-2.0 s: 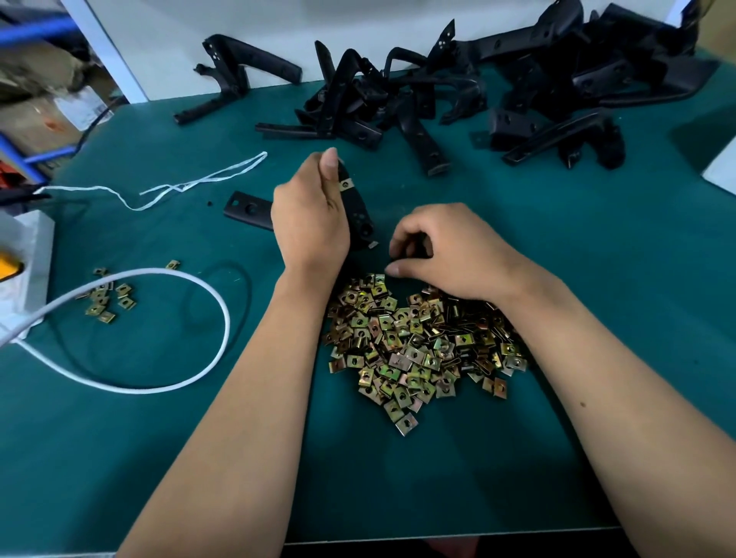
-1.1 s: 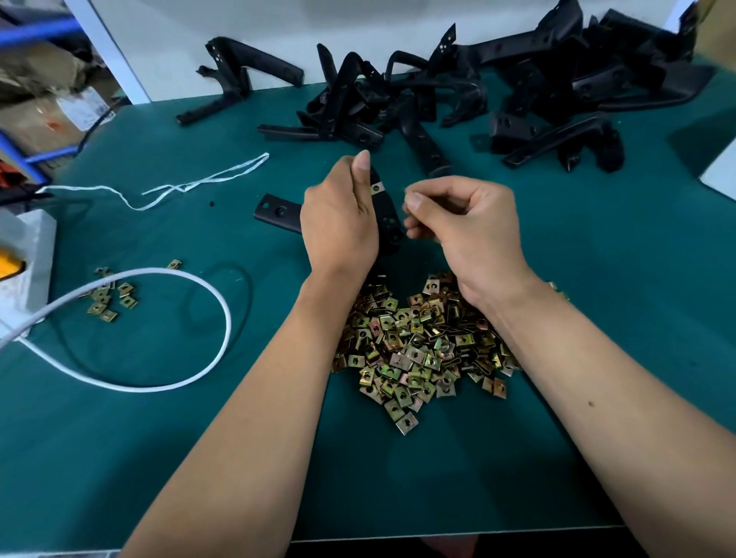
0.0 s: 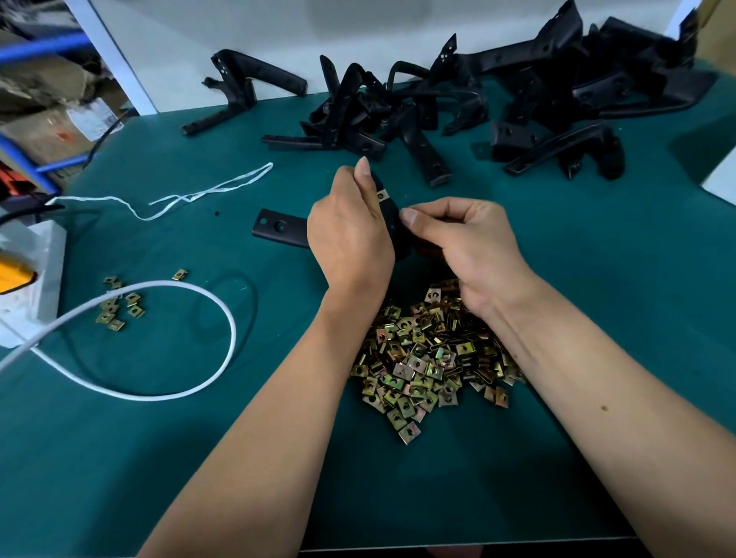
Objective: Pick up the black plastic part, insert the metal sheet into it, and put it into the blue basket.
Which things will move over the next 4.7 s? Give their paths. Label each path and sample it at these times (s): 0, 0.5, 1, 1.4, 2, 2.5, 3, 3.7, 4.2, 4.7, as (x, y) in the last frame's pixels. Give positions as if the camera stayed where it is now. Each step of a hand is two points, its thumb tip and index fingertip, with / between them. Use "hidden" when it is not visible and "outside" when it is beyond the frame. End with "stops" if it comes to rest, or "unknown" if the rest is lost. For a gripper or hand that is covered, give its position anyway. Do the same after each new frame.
black plastic part: (392, 224) (389, 227) (381, 223) (544, 182) outside outside hidden hidden hidden hidden
black plastic part: (420, 150) (420, 150) (420, 150) hidden hidden hidden hidden (443, 167) (424, 151) (344, 56)
brass metal clip: (404, 216) (397, 220) (384, 225) (544, 201) hidden hidden hidden hidden hidden hidden
left hand: (352, 162)/(355, 203) (339, 164)/(346, 201) (338, 161)/(339, 197) (542, 92)/(498, 142) outside outside outside (437, 183)/(427, 166) (414, 145)/(410, 152) (346, 36)/(327, 95)
right hand: (403, 217)/(406, 214) (408, 213)/(396, 216) (392, 225)/(386, 226) (529, 213)/(544, 206) outside outside outside (461, 190)/(446, 145) (439, 164)/(444, 164) (372, 290)/(383, 273)

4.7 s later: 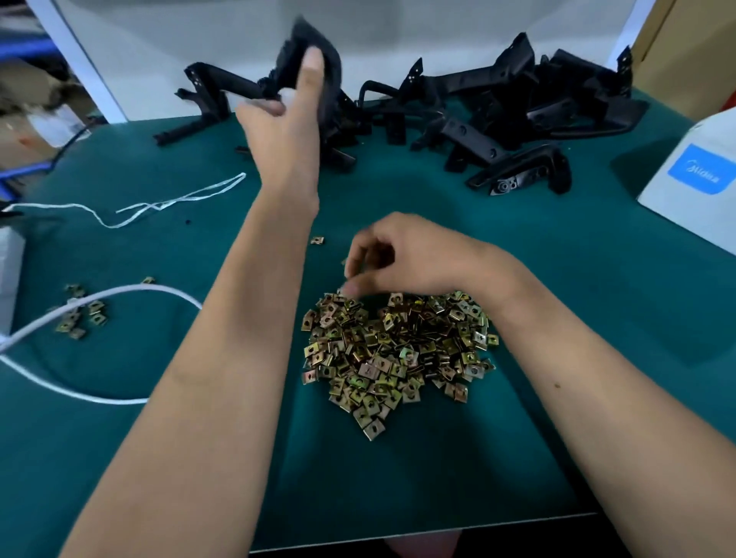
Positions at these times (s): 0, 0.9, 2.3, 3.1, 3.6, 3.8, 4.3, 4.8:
black plastic part: (313, 75) (339, 207) (340, 206) (365, 220) stops
brass metal clip: hidden (384, 253) (392, 251) (392, 225) (393, 225) (394, 224) (392, 228) (391, 233)
left hand: (312, 57)/(295, 110) (369, 205)/(329, 214) (370, 210)/(335, 214) (394, 250)/(364, 223) (394, 245)/(362, 221) (393, 245)/(362, 221) (395, 245)/(363, 224) (401, 247)/(360, 223)
right hand: (339, 294)/(350, 278) (388, 246)/(388, 251) (388, 256)/(392, 246) (399, 223)/(396, 218) (398, 225)/(395, 218) (401, 222)/(397, 216) (396, 225)/(394, 219) (395, 234)/(405, 216)

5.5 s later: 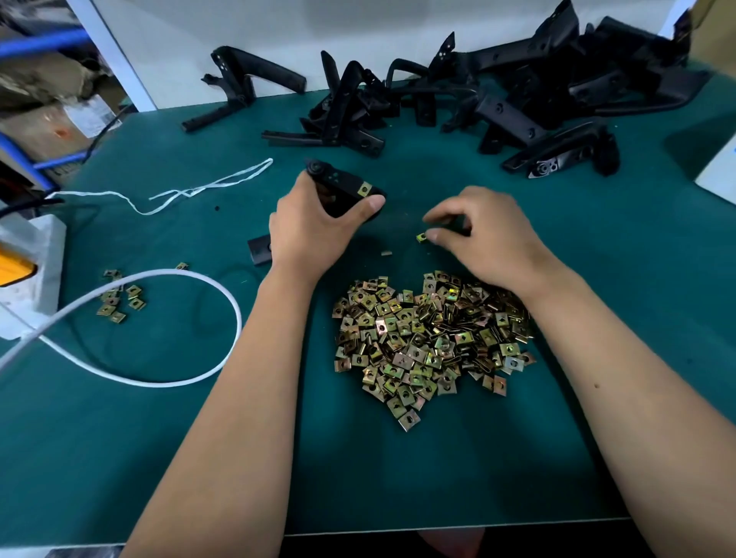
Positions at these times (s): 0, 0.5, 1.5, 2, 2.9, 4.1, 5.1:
black plastic part: (340, 188) (395, 201) (415, 210) (414, 210) (423, 210) (419, 196) (436, 209)
brass metal clip: (365, 189) (419, 217) (437, 228) (441, 228) (445, 237) (438, 205) hidden
brass metal clip: (422, 237) (434, 201) (430, 190) (432, 194) (442, 203) (410, 185) (425, 191)
left hand: (383, 194)/(340, 191) (431, 224)/(394, 208) (449, 237)/(405, 203) (449, 231)/(407, 207) (443, 218)/(406, 206) (428, 189)/(388, 148) (441, 200)/(425, 190)
right hand: (427, 232)/(423, 221) (438, 203)/(431, 194) (438, 191)/(424, 182) (440, 193)/(432, 186) (446, 202)/(438, 197) (428, 221)/(431, 202) (431, 220)/(445, 206)

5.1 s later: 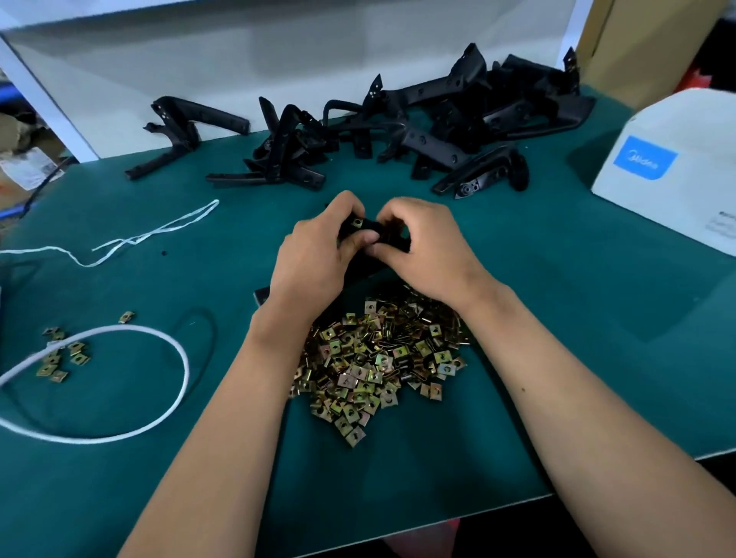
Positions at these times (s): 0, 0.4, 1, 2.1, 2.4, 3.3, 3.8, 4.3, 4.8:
black plastic part: (370, 236) (695, 223) outside hidden hidden hidden hidden hidden hidden
black plastic part: (483, 171) (483, 171) (483, 171) (483, 171) (470, 176) (372, 168) (284, 204) (323, 249) (316, 242)
brass metal clip: (358, 221) (696, 184) hidden hidden hidden hidden hidden hidden hidden
brass metal clip: hidden hidden hidden hidden hidden hidden hidden (340, 256) (371, 229)
left hand: (373, 228)/(358, 220) (731, 197)/(693, 179) outside (658, 212)/(691, 203) (436, 210)/(435, 188) (366, 189)/(365, 155) (266, 228)/(259, 196) (293, 257)/(323, 229) (307, 204)/(294, 218)
right hand: (366, 247)/(378, 233) (683, 220)/(708, 195) outside (700, 215)/(689, 201) (460, 210)/(492, 151) (384, 167)/(383, 145) (326, 309)/(316, 293) (347, 259)/(345, 251) (372, 234)/(372, 224)

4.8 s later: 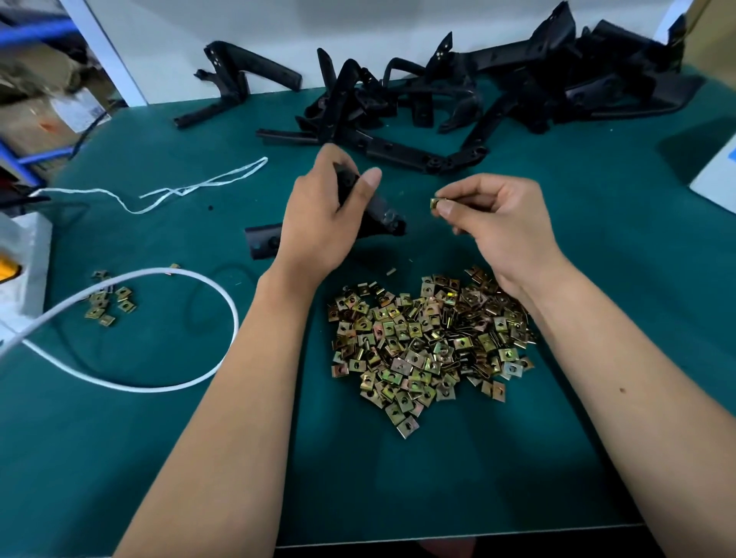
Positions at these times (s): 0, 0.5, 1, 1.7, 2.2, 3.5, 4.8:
black plastic part: (370, 213) (382, 230) (377, 228) (382, 235) (375, 233) (374, 235) (395, 237)
brass metal clip: (436, 204) (404, 221) (398, 225) (399, 238) (385, 232) (384, 238) (402, 254)
brass metal clip: hidden hidden hidden hidden hidden (413, 198) (401, 214)
left hand: (371, 168)/(352, 183) (375, 153)/(375, 181) (365, 154)/(359, 182) (380, 161)/(363, 189) (358, 154)/(341, 184) (347, 154)/(367, 170) (382, 156)/(379, 189)
right hand: (436, 209)/(439, 198) (409, 223)/(403, 207) (403, 226)/(398, 212) (400, 241)/(398, 227) (395, 224)/(387, 235) (416, 196)/(408, 185) (409, 205)/(405, 205)

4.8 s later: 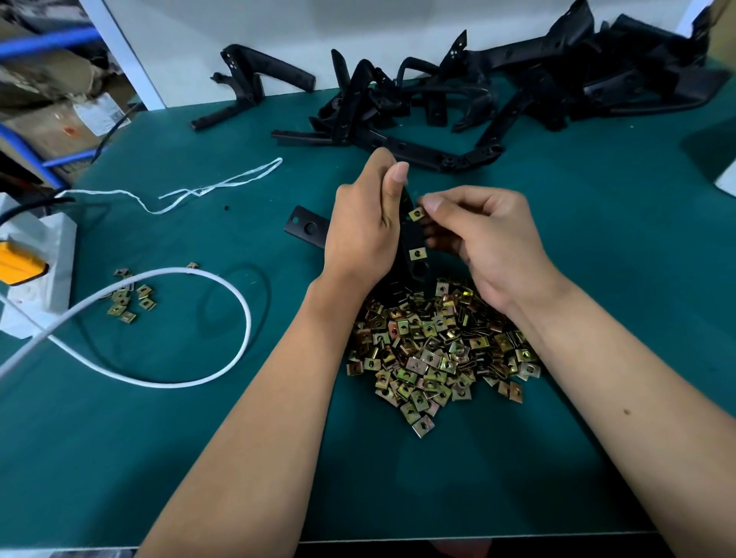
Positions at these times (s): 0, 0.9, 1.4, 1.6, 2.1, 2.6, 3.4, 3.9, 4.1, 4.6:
black plastic part: (411, 236) (411, 226) (411, 223) (409, 222) (688, 201) outside outside hidden hidden hidden
black plastic part: (439, 159) (439, 159) (439, 159) (439, 159) (439, 159) (439, 159) (439, 159) (439, 159) (439, 159) (478, 166)
brass metal clip: (417, 253) (425, 240) (426, 214) (422, 214) hidden hidden hidden hidden hidden hidden
left hand: (398, 155)/(394, 189) (391, 148)/(382, 177) (400, 159)/(394, 187) (404, 159)/(382, 193) outside/(671, 136) outside outside outside (493, 193)/(483, 153) (444, 189)/(462, 172)
right hand: (424, 204)/(421, 204) (435, 193)/(430, 200) (422, 224)/(426, 207) (421, 225)/(425, 210) (669, 208)/(692, 199) outside outside outside (538, 221)/(549, 194) (494, 177)/(476, 159)

